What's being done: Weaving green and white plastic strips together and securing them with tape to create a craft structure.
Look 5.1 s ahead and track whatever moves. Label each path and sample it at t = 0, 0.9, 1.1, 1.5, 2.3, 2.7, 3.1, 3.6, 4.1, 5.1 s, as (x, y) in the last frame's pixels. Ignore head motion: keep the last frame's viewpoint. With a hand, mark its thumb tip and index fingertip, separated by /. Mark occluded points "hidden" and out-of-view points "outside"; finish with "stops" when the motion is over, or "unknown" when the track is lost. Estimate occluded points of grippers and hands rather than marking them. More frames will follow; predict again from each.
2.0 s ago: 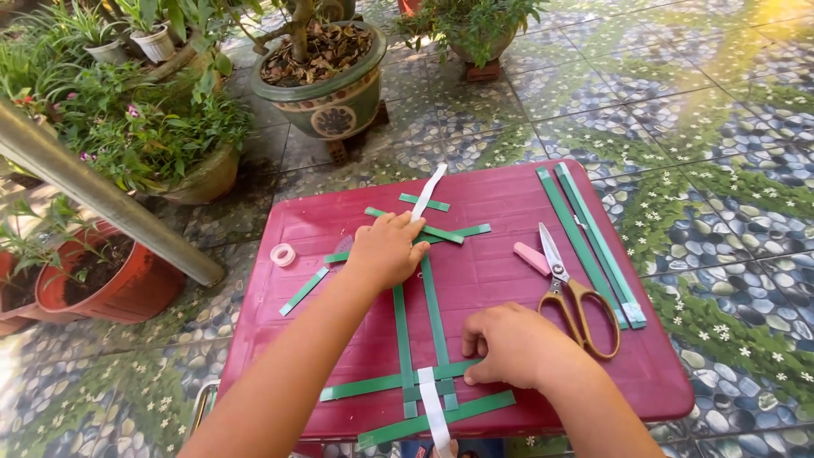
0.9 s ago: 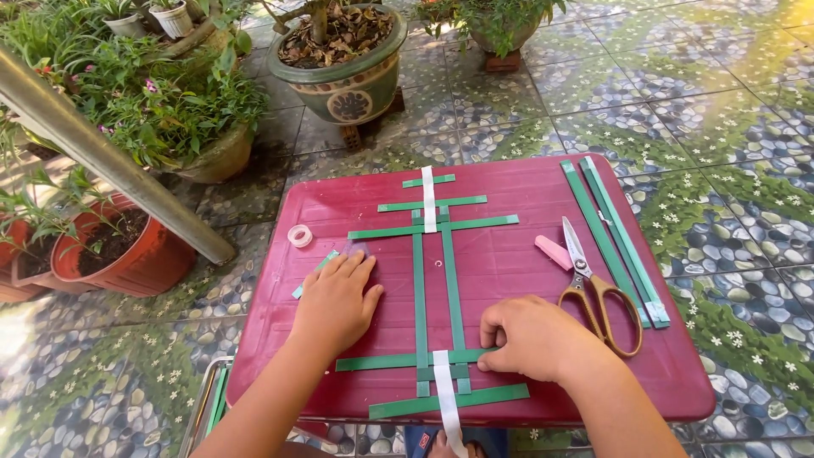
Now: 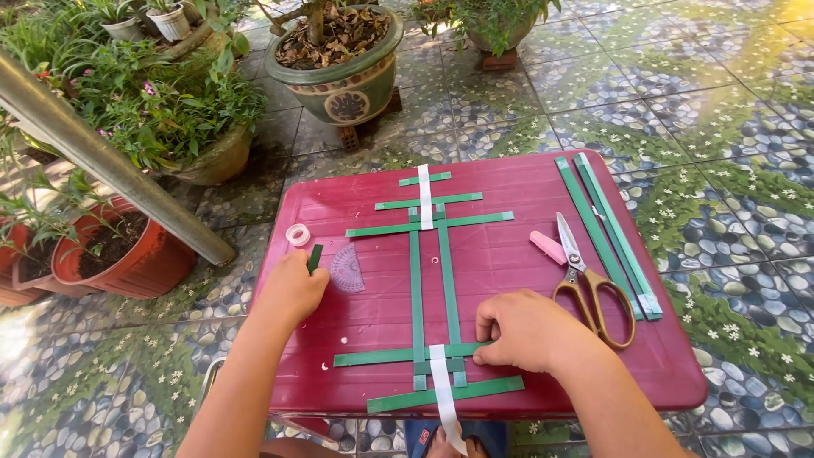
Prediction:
short green plastic strip: (313, 261) (386, 301) (374, 299) (290, 235) (358, 306) hidden hidden hidden hidden (339, 310)
scissors with golden handles: (581, 277) (580, 277) (573, 263) (507, 243) (363, 314) (269, 237) (306, 230) (303, 228) (294, 230) (294, 230)
small roll of tape: (298, 235) (298, 235) (298, 235) (296, 236) (345, 271) (373, 291) stops
left hand: (319, 272)/(312, 273) (402, 303)/(422, 307) (395, 289)/(404, 293) (303, 244)/(297, 228) (372, 310)/(382, 297) (277, 226)/(279, 229) (307, 210)/(301, 225) (316, 205)/(296, 215) (310, 202)/(324, 192) (334, 262)/(352, 236)
right hand: (478, 360)/(487, 348) (570, 310)/(609, 328) (571, 284)/(604, 317) (523, 270)/(533, 292) (379, 356)/(393, 352) (408, 325)/(405, 319) (417, 322)/(415, 318) (420, 322)/(416, 319) (421, 321)/(418, 316) (443, 300)/(435, 300)

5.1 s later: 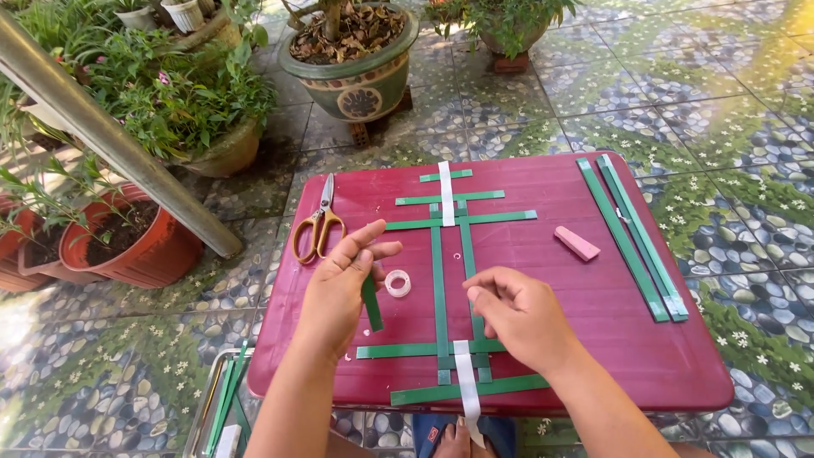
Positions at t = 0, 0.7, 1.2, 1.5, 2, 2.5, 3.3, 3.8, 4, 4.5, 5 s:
short green plastic strip: (370, 300) (343, 258) (373, 276) (367, 265) (370, 260) (372, 258) (379, 261) (379, 270) (371, 265) (368, 265) (434, 294)
left hand: (366, 252)/(384, 227) (339, 261)/(328, 215) (362, 291)/(360, 270) (363, 282)/(368, 278) (370, 257)/(373, 263) (371, 256)/(375, 257) (379, 258)/(382, 259) (378, 267)/(383, 264) (369, 272)/(375, 267) (364, 277)/(372, 272) (444, 305)/(430, 291)
right hand: (475, 293)/(465, 293) (477, 294)/(469, 294) (481, 293)/(473, 295) (480, 294)/(472, 298) (481, 293)/(473, 294) (491, 293)/(480, 289) (483, 337)/(480, 338) (482, 366)/(478, 343) (484, 359)/(480, 339) (486, 350)/(479, 332) (504, 346)/(484, 329)

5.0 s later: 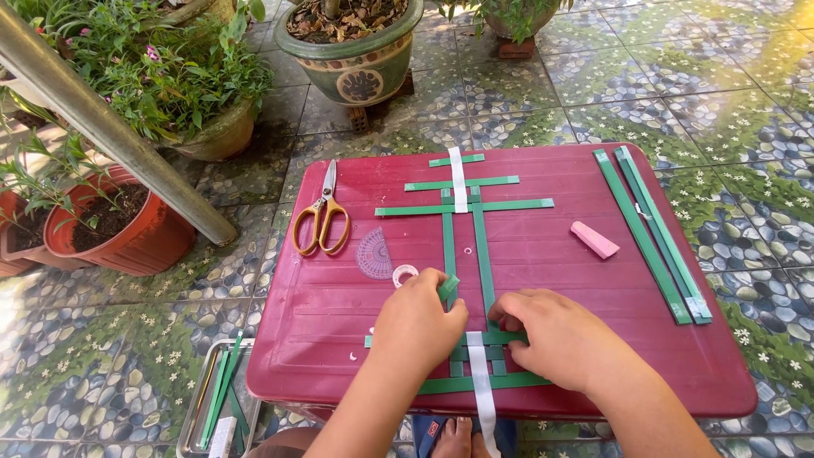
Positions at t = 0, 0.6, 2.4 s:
woven green and white strip frame: (485, 271) (508, 251) outside
left hand: (458, 302)/(443, 286) (470, 302)/(465, 299) outside
right hand: (520, 345)/(498, 326) (535, 342)/(507, 312) unknown

